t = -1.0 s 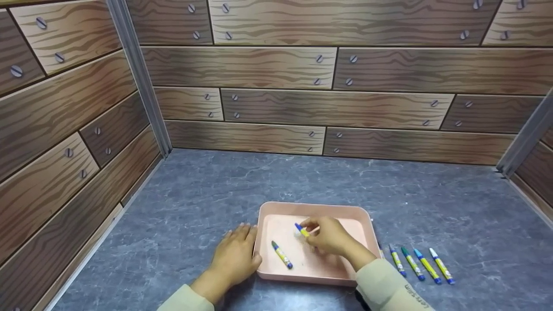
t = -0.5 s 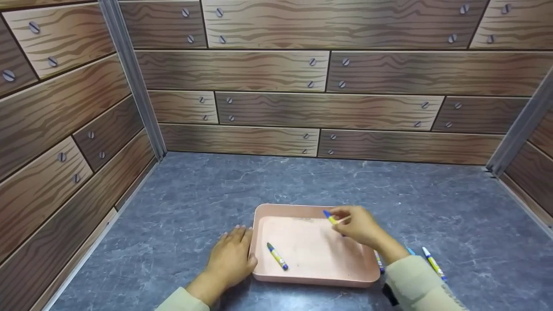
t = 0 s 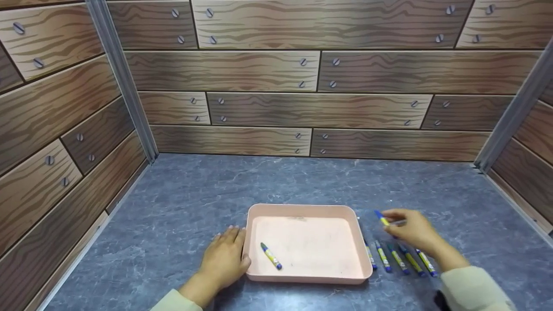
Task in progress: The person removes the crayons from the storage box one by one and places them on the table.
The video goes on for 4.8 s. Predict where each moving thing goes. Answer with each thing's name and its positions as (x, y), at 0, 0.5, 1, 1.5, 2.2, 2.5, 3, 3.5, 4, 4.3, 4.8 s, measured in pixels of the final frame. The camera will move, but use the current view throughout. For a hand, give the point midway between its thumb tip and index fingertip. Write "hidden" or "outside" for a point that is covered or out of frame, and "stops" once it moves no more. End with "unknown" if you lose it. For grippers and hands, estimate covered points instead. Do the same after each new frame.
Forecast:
blue crayon with yellow wrapper: (386, 223) (429, 246) (437, 257) (438, 260) stops
right hand: (388, 224) (430, 246) (437, 257) (438, 259) (424, 223) (405, 212) (364, 206) (330, 213) (303, 226) (290, 234) (277, 245)

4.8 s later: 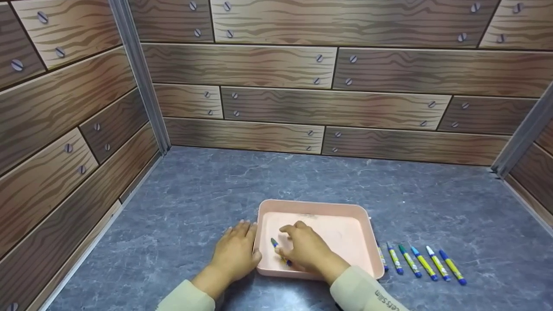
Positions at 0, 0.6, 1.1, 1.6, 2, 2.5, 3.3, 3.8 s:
dark green crayon with yellow wrapper: (281, 251) (280, 250) (287, 237) (315, 216) (363, 213) (416, 228) (459, 257) (462, 267)
right hand: (287, 242) (289, 250) (295, 240) (322, 218) (369, 214) (419, 227) (462, 256) (464, 265)

